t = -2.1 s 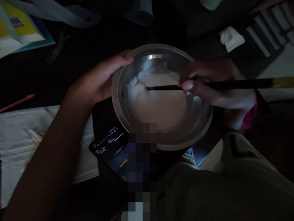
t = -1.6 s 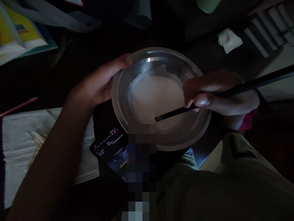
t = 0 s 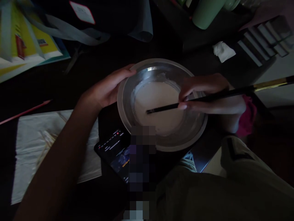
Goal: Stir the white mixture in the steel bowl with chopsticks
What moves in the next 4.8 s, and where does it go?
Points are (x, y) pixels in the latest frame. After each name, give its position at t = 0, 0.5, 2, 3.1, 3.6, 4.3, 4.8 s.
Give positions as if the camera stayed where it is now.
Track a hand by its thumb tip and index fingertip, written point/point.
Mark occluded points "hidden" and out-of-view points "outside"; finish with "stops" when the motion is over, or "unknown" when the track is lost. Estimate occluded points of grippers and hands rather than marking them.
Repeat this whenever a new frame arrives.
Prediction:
pair of black chopsticks with gold bands: (209, 98) (209, 103) (224, 87) (220, 94) (216, 97) (207, 89) (200, 98)
right hand: (181, 109)/(183, 106) (176, 117)/(179, 113) (199, 99)/(198, 100) (191, 110)/(192, 110) (190, 113)/(191, 111) (181, 97)/(184, 96) (175, 113)/(175, 108)

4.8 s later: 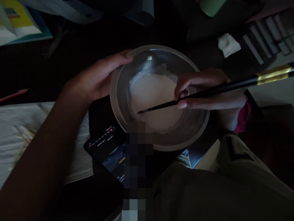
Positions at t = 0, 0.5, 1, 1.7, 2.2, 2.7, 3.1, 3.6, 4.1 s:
pair of black chopsticks with gold bands: (207, 93) (218, 92) (211, 93) (218, 84) (229, 79) (231, 87) (230, 87) (221, 101) (217, 88)
right hand: (176, 109)/(176, 104) (190, 105)/(190, 105) (186, 106)/(186, 105) (188, 89)/(186, 90) (199, 86)/(196, 90) (198, 97)/(199, 101) (198, 98)/(198, 102) (192, 109)/(188, 110) (189, 91)/(187, 94)

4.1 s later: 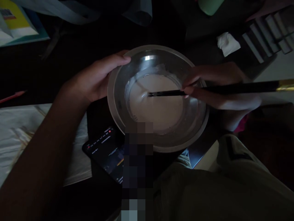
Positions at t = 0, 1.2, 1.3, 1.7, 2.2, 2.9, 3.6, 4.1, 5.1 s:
pair of black chopsticks with gold bands: (216, 90) (217, 83) (224, 80) (221, 81) (227, 90) (220, 79) (206, 90) (209, 81) (218, 85)
right hand: (187, 92)/(186, 95) (187, 87)/(185, 89) (193, 90)/(190, 94) (191, 90)/(189, 92) (197, 102)/(193, 104) (191, 88)/(187, 91) (183, 95)/(182, 97) (187, 81)/(190, 87) (189, 94)/(190, 98)

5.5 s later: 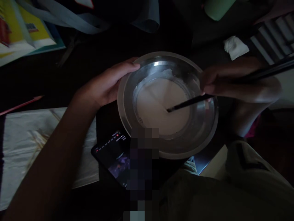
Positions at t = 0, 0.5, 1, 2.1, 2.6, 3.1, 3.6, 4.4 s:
pair of black chopsticks with gold bands: (234, 84) (236, 84) (235, 88) (228, 87) (245, 83) (257, 83) (264, 87) (244, 83)
left hand: (139, 67)/(151, 64) (140, 67)/(152, 65) (142, 67)/(149, 66) (141, 67)/(146, 66) (141, 68)/(146, 66) (140, 68)/(145, 66) (140, 67)/(146, 65) (141, 67)/(147, 66)
right hand: (201, 91)/(204, 98) (201, 95)/(202, 100) (196, 103)/(192, 103) (196, 90)/(189, 93) (205, 88)/(200, 93) (207, 93)/(204, 97) (210, 105)/(204, 106) (205, 89)/(198, 91)

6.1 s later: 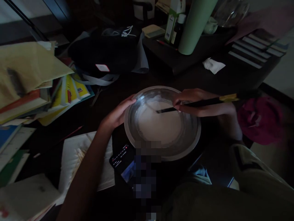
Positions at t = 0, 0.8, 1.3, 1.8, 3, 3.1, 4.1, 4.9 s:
pair of black chopsticks with gold bands: (201, 104) (190, 107) (190, 106) (191, 107) (201, 110) (193, 116) (196, 117) (204, 106)
right hand: (175, 111)/(173, 113) (171, 110)/(168, 112) (171, 109)/(168, 111) (171, 110)/(168, 111) (179, 121)/(177, 122) (175, 126)/(170, 125) (178, 129)/(171, 126) (184, 116)/(177, 114)

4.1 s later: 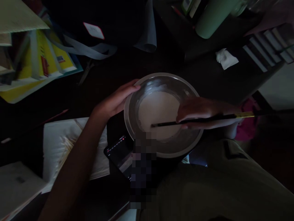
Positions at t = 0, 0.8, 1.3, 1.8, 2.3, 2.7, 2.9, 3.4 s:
pair of black chopsticks with gold bands: (208, 119) (219, 108) (221, 108) (219, 112) (218, 110) (208, 111) (226, 118) (226, 122)
right hand: (185, 127)/(178, 124) (192, 114)/(185, 111) (192, 116)/(187, 114) (192, 119)/(185, 116) (192, 115)/(184, 113) (186, 116)/(178, 112) (197, 126)/(190, 125) (197, 130)/(190, 128)

